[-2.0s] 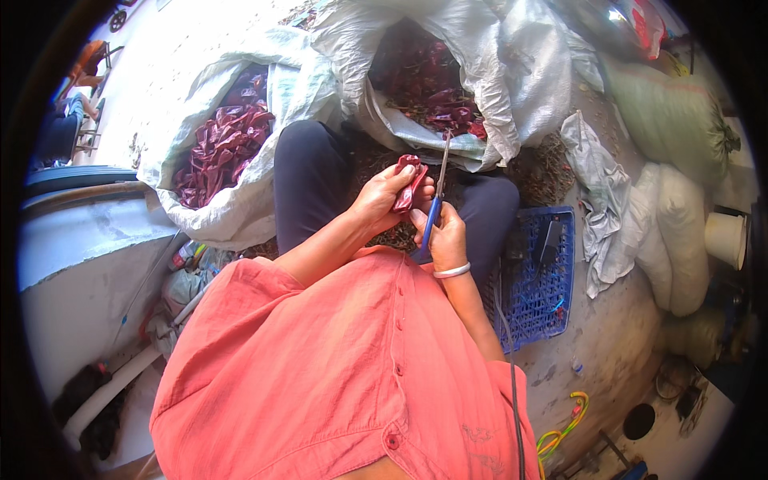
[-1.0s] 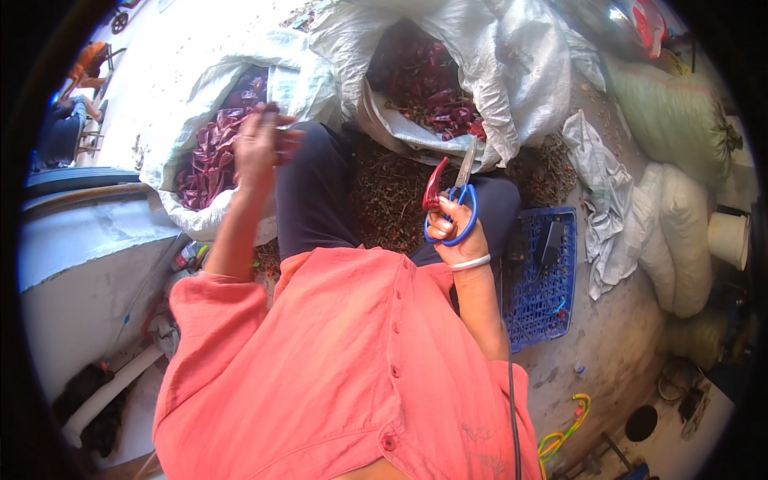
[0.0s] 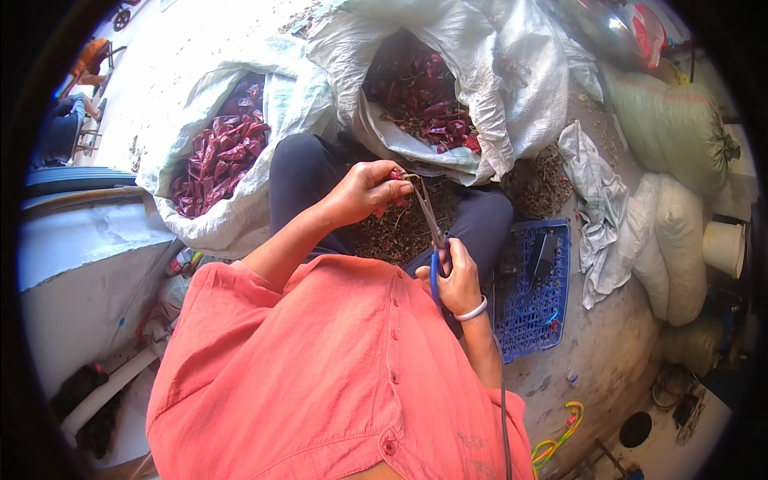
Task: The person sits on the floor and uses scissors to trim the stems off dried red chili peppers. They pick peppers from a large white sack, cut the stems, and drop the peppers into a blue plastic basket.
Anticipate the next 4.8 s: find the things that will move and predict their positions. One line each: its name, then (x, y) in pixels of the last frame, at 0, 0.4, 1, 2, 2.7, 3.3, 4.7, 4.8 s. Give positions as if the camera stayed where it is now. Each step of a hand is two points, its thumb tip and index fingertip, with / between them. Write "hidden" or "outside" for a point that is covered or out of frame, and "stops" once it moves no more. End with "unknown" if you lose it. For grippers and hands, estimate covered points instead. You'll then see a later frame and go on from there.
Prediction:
blue-handled scissors: (436, 240) (431, 247) (438, 242) (419, 252) (444, 242) (441, 241) (457, 235) (463, 232)
dried red chili pepper: (394, 186) (404, 200) (407, 201) (398, 220) (435, 177) hidden hidden hidden
left hand: (408, 187)/(405, 191) (415, 208)/(406, 213) (418, 204)/(419, 205) (410, 221)/(409, 227) (444, 191)/(432, 186) (429, 126)/(429, 122) (422, 210)/(423, 212) (420, 211)/(421, 212)
right hand: (418, 264)/(441, 246) (433, 258)/(419, 267) (415, 265)/(438, 244) (403, 263)/(422, 274) (436, 239)/(424, 262) (430, 239)/(422, 257) (454, 244)/(429, 245) (449, 245)/(438, 242)

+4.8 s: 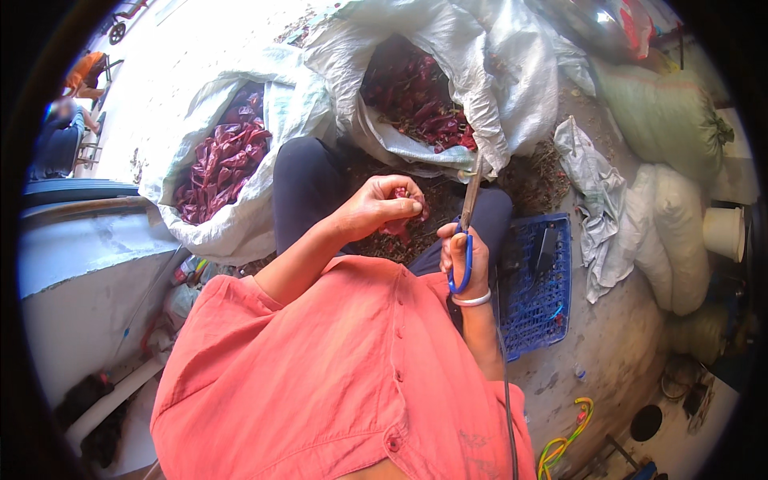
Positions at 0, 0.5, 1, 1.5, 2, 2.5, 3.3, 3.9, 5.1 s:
blue-handled scissors: (464, 226) (445, 241) (439, 236) (445, 239) (449, 236) (448, 226) (467, 213) (439, 232) (438, 245)
dried red chilies with stems: hidden hidden hidden hidden (433, 123) (411, 115) (425, 211) (403, 193) (412, 202)
left hand: (422, 205)/(422, 207) (413, 213)/(419, 190) (244, 137)/(228, 119) (430, 147)/(436, 137) (428, 134)/(428, 126) (411, 100)/(416, 104) (423, 212)/(430, 208) (416, 200)/(423, 193) (422, 207)/(422, 204)
right hand: (451, 238)/(440, 237) (423, 261)/(452, 245) (427, 253)/(433, 242) (430, 251)/(435, 245) (433, 247)/(442, 242) (431, 236)/(438, 234) (438, 226)/(449, 216) (409, 259)/(445, 228) (417, 255)/(437, 256)

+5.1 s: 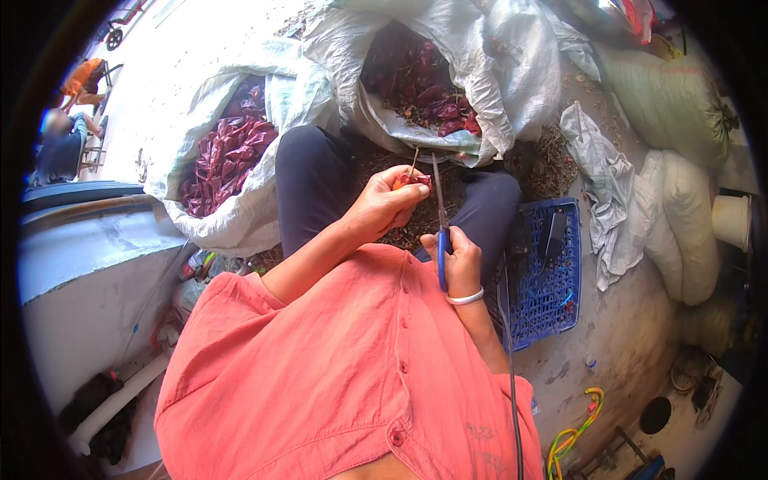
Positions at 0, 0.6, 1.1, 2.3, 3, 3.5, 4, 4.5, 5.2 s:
blue-handled scissors: (443, 228) (466, 199) (477, 189) (457, 205) (477, 171) (468, 180) (480, 192) (479, 186) (470, 192)
dried red chilies with stems: (414, 184) (428, 209) (413, 196) hidden hidden hidden hidden hidden hidden
clump of dry chili stems: hidden hidden hidden hidden (419, 104) (409, 149) (412, 155) hidden hidden
left hand: (425, 188)/(425, 186) (442, 222)/(432, 223) (409, 196)/(408, 198) (416, 120)/(411, 115) (415, 102)/(421, 102) (403, 145)/(419, 154) (412, 137)/(416, 146) (435, 153)/(435, 146) (425, 105)/(425, 102)
right hand: (422, 239)/(442, 239) (443, 198)/(453, 196) (458, 188)/(458, 195) (445, 215)/(443, 215) (458, 179)/(457, 180) (453, 182)/(451, 185) (464, 195)/(462, 196) (458, 191)/(462, 193) (451, 198)/(455, 197)

